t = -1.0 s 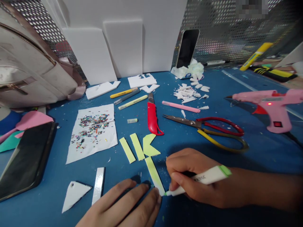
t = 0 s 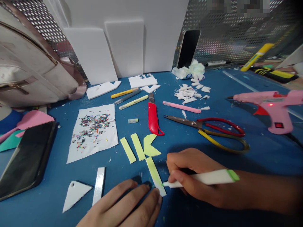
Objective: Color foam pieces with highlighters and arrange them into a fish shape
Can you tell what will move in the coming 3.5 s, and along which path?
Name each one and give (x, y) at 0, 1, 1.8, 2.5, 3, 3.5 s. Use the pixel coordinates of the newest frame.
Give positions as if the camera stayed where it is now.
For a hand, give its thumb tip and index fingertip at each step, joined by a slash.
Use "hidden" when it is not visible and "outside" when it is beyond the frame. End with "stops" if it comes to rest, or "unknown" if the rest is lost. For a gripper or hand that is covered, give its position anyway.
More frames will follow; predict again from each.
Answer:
white marker with green tip: (204, 180) (205, 185) (202, 177) (199, 175) (197, 169) (199, 171)
right hand: (171, 173)/(186, 185) (171, 179)/(189, 187) (169, 166)/(185, 180) (167, 165)/(184, 178) (166, 159)/(179, 171) (166, 164)/(182, 176)

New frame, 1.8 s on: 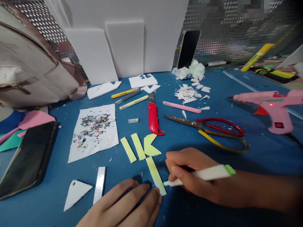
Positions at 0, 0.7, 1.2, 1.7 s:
white marker with green tip: (202, 176) (199, 175) (197, 168) (199, 171)
right hand: (169, 165)/(186, 179) (167, 165)/(184, 177) (167, 159)/(180, 170) (167, 164)/(182, 175)

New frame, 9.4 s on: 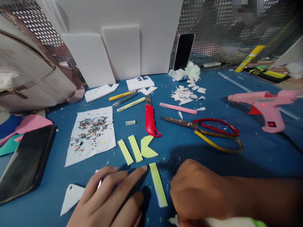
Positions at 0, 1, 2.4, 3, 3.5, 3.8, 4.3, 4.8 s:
white marker with green tip: (223, 223) (230, 212) (213, 195) (209, 191) (211, 184) (209, 179) (198, 179) (197, 174)
long green-colored foam strip: (158, 184) (166, 189) (165, 195) stops
right hand: (185, 226)/(205, 222) (186, 199)/(212, 204) (172, 188)/(198, 194) (170, 183)/(193, 192) (173, 180)/(195, 190) (173, 175)/(197, 185) (167, 181)/(187, 187) (165, 174)/(186, 182)

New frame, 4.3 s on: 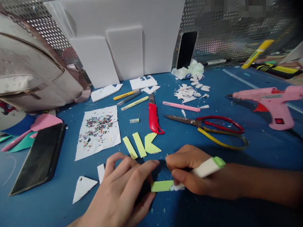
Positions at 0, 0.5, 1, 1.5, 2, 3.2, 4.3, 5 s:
white marker with green tip: (200, 173) (199, 167) (200, 166) (199, 166) (200, 161) (200, 179) (202, 181) (202, 183)
long green-colored foam strip: (167, 186) (167, 186) (168, 186) (168, 187) (168, 186) (166, 200) stops
left hand: (149, 181)/(159, 164) (150, 181)/(158, 165) (150, 181)/(159, 165) (149, 181)/(159, 165) (148, 181)/(159, 165) (141, 181)/(154, 166) stops
right hand: (171, 174)/(189, 180) (168, 168)/(188, 176) (169, 167)/(192, 177) (167, 163)/(190, 175) (166, 159)/(190, 172) (171, 186)/(182, 189) (178, 199)/(199, 192) (176, 191)/(198, 189)

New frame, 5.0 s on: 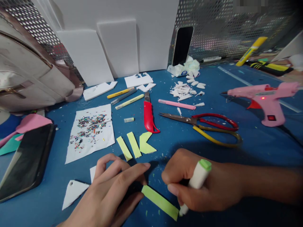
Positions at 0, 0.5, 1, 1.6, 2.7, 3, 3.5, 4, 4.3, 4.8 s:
white marker with green tip: (196, 183) (187, 178) (182, 182) (195, 191) (198, 199) (187, 179) (191, 179) (192, 174) stops
long green-colored foam strip: (160, 202) (160, 204) (160, 206) (159, 206) (159, 205) (160, 206) (160, 206) (155, 205) (115, 159) (116, 164)
left hand: (134, 182)/(148, 167) (135, 184)/(148, 167) (134, 183)/(147, 167) (134, 182)/(148, 167) (134, 182)/(149, 168) (135, 183)/(148, 168) (134, 183)/(148, 168) (129, 182)/(141, 166) (96, 147)/(91, 115) (97, 143)/(106, 121)
right hand: (170, 193)/(193, 189) (163, 200)/(164, 188) (163, 196)/(157, 191) (173, 202)/(191, 207) (173, 213)/(182, 223) (164, 181)/(169, 193) (164, 179)/(175, 201) (165, 168)/(178, 191) (166, 165)/(178, 190) (166, 168)/(177, 190)

